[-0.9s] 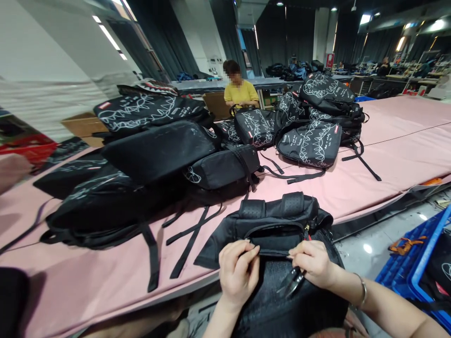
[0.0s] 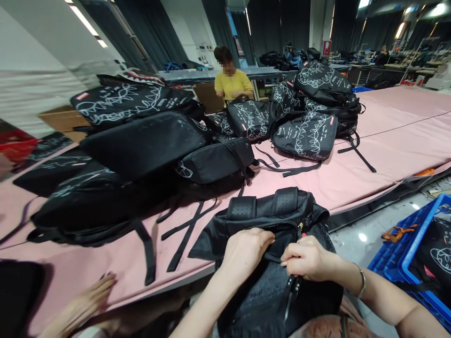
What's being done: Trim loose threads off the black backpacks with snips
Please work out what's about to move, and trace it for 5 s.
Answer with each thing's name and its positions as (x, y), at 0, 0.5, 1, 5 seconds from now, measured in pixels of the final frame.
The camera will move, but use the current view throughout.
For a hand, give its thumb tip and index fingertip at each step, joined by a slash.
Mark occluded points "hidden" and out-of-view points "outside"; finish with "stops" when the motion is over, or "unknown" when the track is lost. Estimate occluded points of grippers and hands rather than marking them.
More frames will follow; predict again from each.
black thread snips with red ribbon: (292, 287) (304, 225) (294, 229) hidden
left hand: (269, 240)/(273, 239) (266, 234)/(269, 231) (266, 234)/(268, 232) unknown
right hand: (287, 267)/(289, 274) (300, 231)/(300, 224) (287, 232)/(293, 230) unknown

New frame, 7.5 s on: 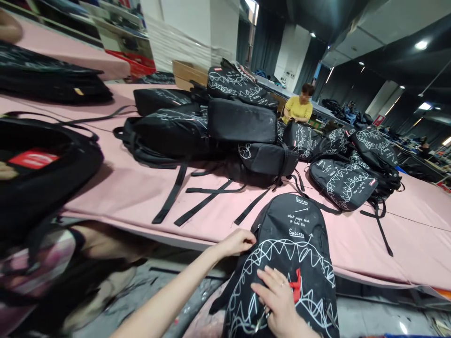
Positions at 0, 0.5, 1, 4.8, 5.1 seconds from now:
black backpack with white print: (285, 272) (285, 270) (285, 268) (308, 247) (309, 245)
black thread snips with red ribbon: (271, 302) (265, 302) (265, 300) hidden (302, 311)
left hand: (250, 247)/(254, 249) (256, 234)/(257, 238) (251, 235)/(253, 237) (243, 299)/(243, 296) (238, 273)/(242, 270)
right hand: (267, 297)/(252, 286) (267, 294)/(251, 281) (266, 289)/(254, 279) (289, 306)/(276, 292) (303, 317)/(291, 298)

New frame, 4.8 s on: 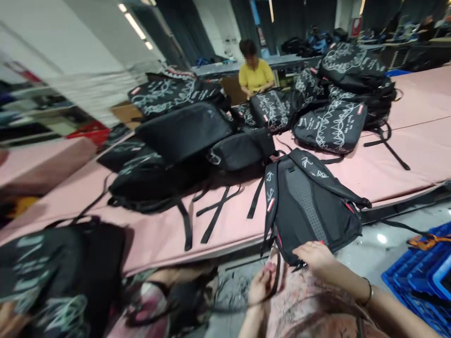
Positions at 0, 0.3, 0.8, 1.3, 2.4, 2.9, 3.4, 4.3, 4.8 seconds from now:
black backpack with white print: (310, 207) (308, 205) (299, 208) (299, 205) (305, 203) (307, 204) (309, 205) (302, 204) (302, 206)
black thread snips with red ribbon: hidden (316, 260) (304, 238) (291, 239) (289, 222) hidden hidden (283, 235) (281, 236)
left hand: (272, 269)/(273, 266) (256, 256)/(261, 251) (276, 250)/(275, 243) (280, 251)/(281, 245) (271, 248)/(275, 240) unknown
right hand: (305, 261)/(291, 256) (319, 264)/(304, 255) (304, 242)/(300, 236) (289, 240)/(287, 240) (280, 229)/(287, 235) unknown

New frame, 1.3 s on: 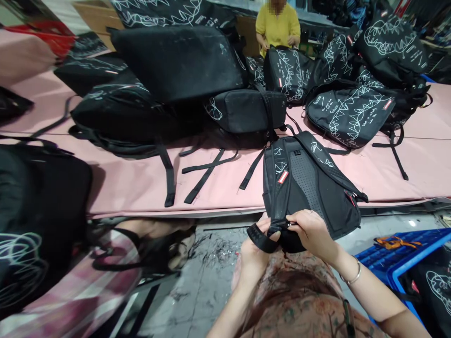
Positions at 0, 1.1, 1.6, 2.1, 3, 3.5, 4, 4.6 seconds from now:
black thread snips with red ribbon: (292, 223) (293, 206) hidden hidden (282, 217) (280, 218) (287, 215) (288, 224)
right hand: (290, 224)/(287, 223) (283, 210)/(288, 217) unknown

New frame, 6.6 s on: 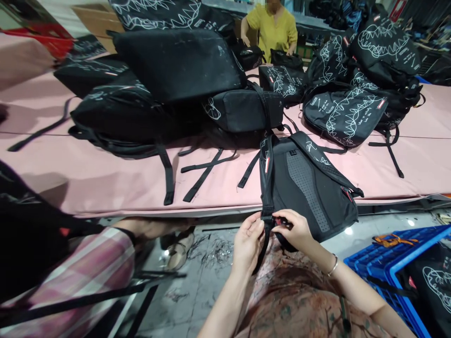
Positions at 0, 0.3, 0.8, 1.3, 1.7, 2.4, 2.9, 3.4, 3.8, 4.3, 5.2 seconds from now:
black backpack with white print: (305, 188) (305, 187) (304, 187) (306, 188) (305, 189) (305, 188) (306, 188) (306, 190) (308, 200) (307, 200) (308, 190)
black thread snips with red ribbon: (283, 222) (273, 233) (279, 215) (283, 216) (286, 212) (287, 219) (285, 218) (281, 218) (288, 207) (281, 219) (278, 222)
left hand: (266, 223)/(261, 215) (264, 218)/(254, 211) (264, 216)/(261, 216) (265, 225)/(268, 214) (267, 220)/(272, 215) (270, 222)/(274, 215) (270, 221)/(274, 215) (272, 222)/(269, 213) (257, 247)/(265, 237) (160, 258)/(164, 237) (264, 236)/(261, 210)
right hand: (277, 224)/(274, 218) (275, 226)/(271, 231) (271, 221)/(271, 218) (273, 224)/(274, 221) (276, 222)/(277, 219) (289, 221)/(290, 226) (285, 220)/(286, 225) (279, 220)/(277, 218) (277, 211)/(285, 215) (277, 220)/(279, 219) (285, 223)/(280, 226)

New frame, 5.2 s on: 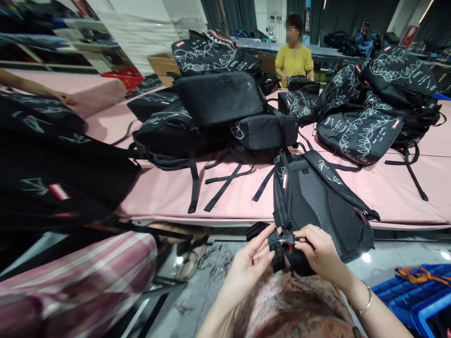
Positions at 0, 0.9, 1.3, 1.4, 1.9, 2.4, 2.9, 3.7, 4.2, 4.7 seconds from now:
black backpack with white print: (321, 208) (322, 213) (319, 209) (318, 209) (320, 207) (321, 208) (323, 207) (326, 211) (312, 212) (298, 211)
black thread snips with red ribbon: (291, 239) (304, 236) (317, 222) (312, 227) (297, 236) (300, 235) (303, 237) (322, 235) (371, 213) (360, 229)
left hand: (277, 252)/(275, 225) (293, 252)/(294, 267) (283, 242)/(286, 240) (283, 242)/(286, 237) (284, 244)/(287, 236) (287, 243)/(289, 236) (288, 244)/(290, 237) (285, 247)/(286, 242) unknown
right hand: (298, 241)/(292, 243) (292, 240)/(295, 241) (311, 226)/(309, 218) (310, 231)/(307, 223) (304, 236)/(298, 233) (305, 236)/(298, 234) (306, 239)/(301, 238) (317, 236)/(312, 232) (367, 211)/(361, 208) (355, 241)/(350, 233)

